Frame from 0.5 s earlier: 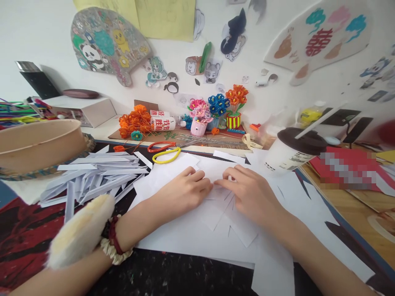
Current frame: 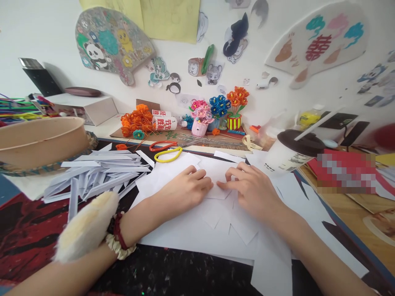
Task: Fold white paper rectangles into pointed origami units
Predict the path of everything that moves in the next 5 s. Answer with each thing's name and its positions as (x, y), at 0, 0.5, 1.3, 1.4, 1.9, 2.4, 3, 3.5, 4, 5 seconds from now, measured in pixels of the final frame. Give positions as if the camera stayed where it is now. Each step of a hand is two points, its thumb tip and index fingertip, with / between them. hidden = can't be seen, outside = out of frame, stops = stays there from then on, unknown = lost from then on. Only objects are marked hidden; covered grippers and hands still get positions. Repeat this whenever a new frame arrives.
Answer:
white paper piece folded into a narrow strip: (216, 191) (217, 190) (217, 189) (217, 189) (217, 188) (215, 188) (212, 187) (212, 185) (210, 183) (202, 165)
right hand: (241, 186)/(219, 189) (220, 183)/(222, 183) (217, 188)/(219, 178) (218, 187)/(220, 178) (227, 185)/(222, 179) (213, 186)/(217, 178) (218, 188)/(218, 179) (217, 188)/(218, 178) (215, 183)/(221, 180) (210, 178)/(219, 183)

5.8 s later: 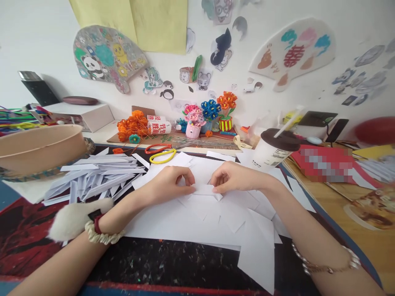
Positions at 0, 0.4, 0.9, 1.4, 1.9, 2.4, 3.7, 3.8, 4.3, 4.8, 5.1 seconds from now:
left hand: (194, 189)/(192, 188) (192, 188)/(194, 188) (192, 184)/(198, 186) (191, 185)/(200, 191) (195, 189)/(194, 194) (195, 192)/(190, 198) (193, 198)/(201, 196) (191, 198)/(201, 196) (195, 194)/(194, 196) (195, 193)/(201, 198) (195, 193)/(201, 199)
right hand: (216, 193)/(214, 194) (211, 190)/(209, 190) (215, 186)/(207, 188) (216, 185)/(210, 193) (220, 186)/(213, 197) (213, 188)/(218, 202) (217, 192)/(206, 189) (212, 193)/(204, 189) (214, 190)/(206, 189) (208, 193)/(202, 191) (208, 192)/(202, 191)

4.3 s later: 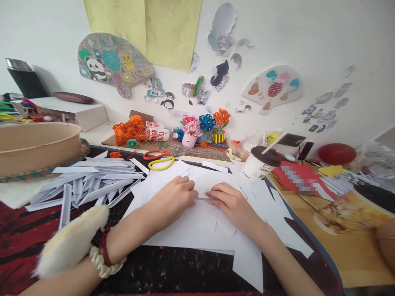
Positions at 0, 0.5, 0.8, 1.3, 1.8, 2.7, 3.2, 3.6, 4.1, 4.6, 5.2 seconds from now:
left hand: (194, 201)/(193, 203) (195, 201)/(199, 206) (195, 200)/(199, 206) (196, 201)/(197, 209) stops
right hand: (212, 198)/(204, 196) (206, 200)/(201, 199) (207, 200)/(201, 199) (207, 199)/(202, 203) (207, 199)/(202, 205) (204, 199)/(200, 184) (210, 200)/(205, 187) (214, 200)/(205, 184) (216, 205)/(201, 183) (213, 204)/(202, 184) (211, 202)/(201, 185)

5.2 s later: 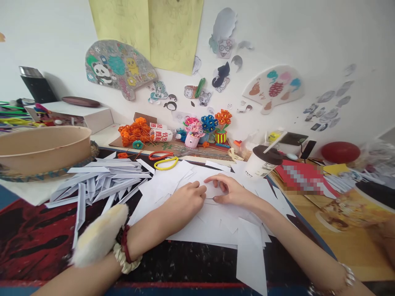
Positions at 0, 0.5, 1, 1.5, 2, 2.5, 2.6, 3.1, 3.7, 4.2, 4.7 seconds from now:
white paper piece folded into a narrow strip: (210, 198) (211, 197) (211, 196) (201, 195) (199, 194) (204, 196) (205, 197) (206, 199) (213, 191) (212, 188) (211, 188)
left hand: (202, 201)/(201, 207) (202, 201)/(200, 207) (199, 198)/(198, 207) (195, 192)/(202, 189) (192, 190)/(197, 184) (195, 195)/(195, 194) (195, 195)/(197, 195) (195, 201)/(190, 204) (204, 192)/(201, 200) (206, 188)/(204, 197) (204, 188)/(200, 198)
right hand: (215, 200)/(205, 183) (212, 194)/(205, 182) (212, 193)/(206, 182) (207, 197)/(203, 179) (208, 197)/(204, 181) (210, 200)/(210, 196) (211, 200)/(212, 200) (216, 206)/(212, 205) (216, 191)/(215, 198) (217, 189)/(216, 201) (216, 184)/(217, 193)

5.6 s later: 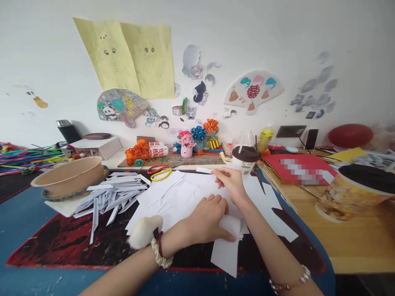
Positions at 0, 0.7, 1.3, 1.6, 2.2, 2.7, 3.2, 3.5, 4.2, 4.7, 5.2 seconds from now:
white paper rectangle: (226, 245) (184, 168) (185, 170) (187, 170) (184, 172) (184, 173) (184, 174) (184, 178) (184, 181) (186, 185) (188, 185)
left hand: (235, 242)/(227, 219) (181, 172)/(180, 169) (180, 174)/(184, 167) (176, 181)/(188, 168) (186, 177)/(184, 180) (190, 179)/(183, 185) (190, 180)/(183, 186) (191, 187)/(187, 193) (191, 190)/(187, 194) (193, 193)/(187, 198) (193, 194)/(187, 201)
right hand: (212, 170)/(212, 174) (186, 170)/(189, 168) (184, 170)/(183, 171) (189, 165)/(184, 169) (186, 167)/(183, 172) (189, 168)/(190, 181) (190, 166)/(189, 178) (190, 168)/(192, 182) (189, 168)/(188, 178) (189, 168)/(187, 176) (190, 168)/(188, 173)

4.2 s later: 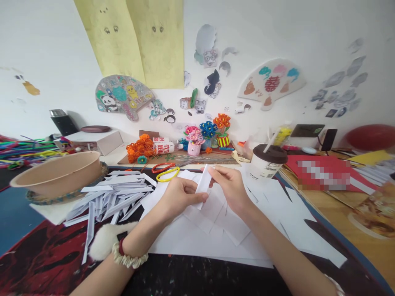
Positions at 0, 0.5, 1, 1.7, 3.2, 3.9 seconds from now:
white paper rectangle: (203, 185) (206, 189) (208, 190) (205, 189) (203, 194) (208, 185)
left hand: (212, 197)/(205, 200) (214, 200)/(206, 206) (214, 202)/(205, 209) (214, 200)/(202, 207) (208, 184)/(199, 199) (208, 187)/(201, 201)
right hand: (209, 168)/(207, 180) (208, 168)/(204, 178) (210, 168)/(205, 174) (206, 171)/(205, 176) (201, 179)/(203, 186) (209, 170)/(208, 175)

